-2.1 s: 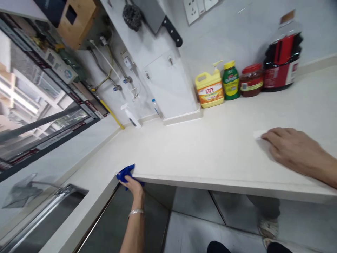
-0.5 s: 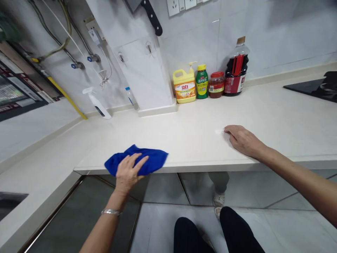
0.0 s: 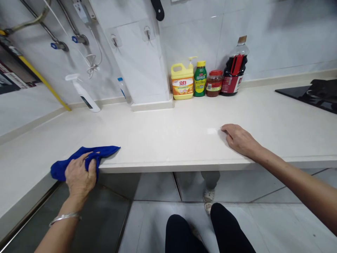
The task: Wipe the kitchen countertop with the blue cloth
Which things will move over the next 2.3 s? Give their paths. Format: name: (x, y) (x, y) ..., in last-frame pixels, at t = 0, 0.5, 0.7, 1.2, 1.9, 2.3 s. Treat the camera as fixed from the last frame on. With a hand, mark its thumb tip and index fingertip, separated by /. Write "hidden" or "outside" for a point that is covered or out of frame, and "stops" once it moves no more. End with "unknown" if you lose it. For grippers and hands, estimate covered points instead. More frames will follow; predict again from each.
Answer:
blue cloth: (83, 161) (157, 153) (181, 150) (236, 146) (239, 151) (164, 153)
left hand: (92, 160)/(91, 153) (170, 161)/(173, 150) (193, 162)/(198, 149) (264, 164)/(259, 145) (255, 169)/(257, 151) (177, 171)/(176, 150)
right hand: (228, 135)/(220, 131) (227, 133)/(219, 132) (229, 133)/(219, 132) (251, 120)/(241, 115) (290, 129)/(282, 128) (287, 135)/(279, 131)

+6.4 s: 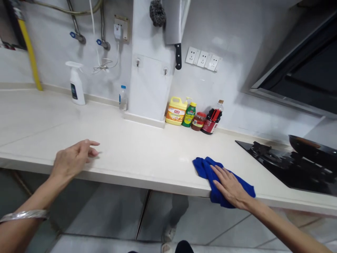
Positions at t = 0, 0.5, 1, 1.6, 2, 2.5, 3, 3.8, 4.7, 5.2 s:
blue cloth: (223, 181) (172, 150) (146, 135) (149, 129) (171, 139) (193, 163) (194, 158) (179, 153) (186, 167) (178, 163)
right hand: (215, 182)/(211, 168) (162, 149)/(164, 141) (137, 133)/(141, 128) (147, 128)/(145, 125) (167, 136)/(166, 132) (194, 168)/(186, 162) (170, 151)/(174, 146) (197, 171)/(195, 161) (218, 193)/(210, 185) (201, 175)/(194, 165)

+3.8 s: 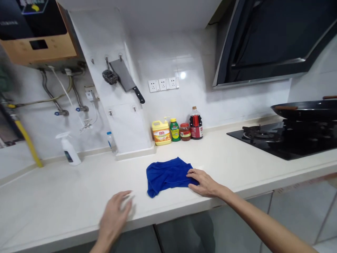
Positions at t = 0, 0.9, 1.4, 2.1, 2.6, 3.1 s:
blue cloth: (168, 176) (174, 189) (165, 189) (166, 195) (170, 180) (170, 179)
left hand: (129, 199)/(129, 193) (137, 203)/(143, 197) (170, 218)/(181, 203) (139, 223)/(147, 210) (150, 168)/(157, 166) (158, 183)/(159, 175)
right hand: (190, 187)/(186, 177) (204, 204)/(197, 199) (193, 190)/(186, 182) (185, 221)/(176, 217) (190, 176)/(186, 170) (178, 187)/(175, 177)

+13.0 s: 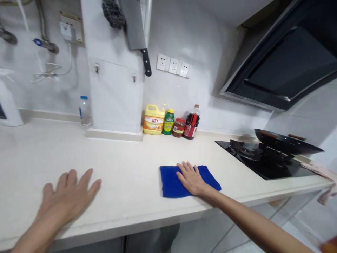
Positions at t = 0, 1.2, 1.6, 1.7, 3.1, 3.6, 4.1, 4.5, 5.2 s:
blue cloth: (189, 181) (169, 157) (185, 175) (187, 179) (166, 144) (188, 146) (212, 156) (218, 175) (173, 210)
right hand: (177, 173)/(178, 165) (160, 150)/(165, 150) (174, 168)/(178, 161) (174, 175)/(175, 163) (155, 140)/(158, 137) (178, 141)/(179, 138) (200, 148)/(201, 147) (203, 169)/(201, 161) (150, 225)/(148, 196)

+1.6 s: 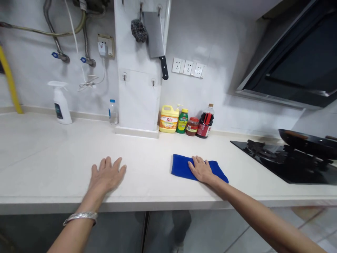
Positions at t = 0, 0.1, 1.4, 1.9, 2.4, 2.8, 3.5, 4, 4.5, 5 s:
blue cloth: (199, 169) (200, 172) (180, 141) (202, 143) (227, 155) (232, 171) (188, 195) (225, 197) (152, 201) (121, 204)
right hand: (189, 162)/(192, 156) (188, 167)/(189, 158) (170, 137)/(172, 134) (192, 139)/(193, 136) (214, 146)/(216, 145) (216, 165)/(214, 158) (169, 202)/(167, 181) (216, 209)/(207, 193) (135, 213)/(128, 194) (94, 223)/(91, 202)

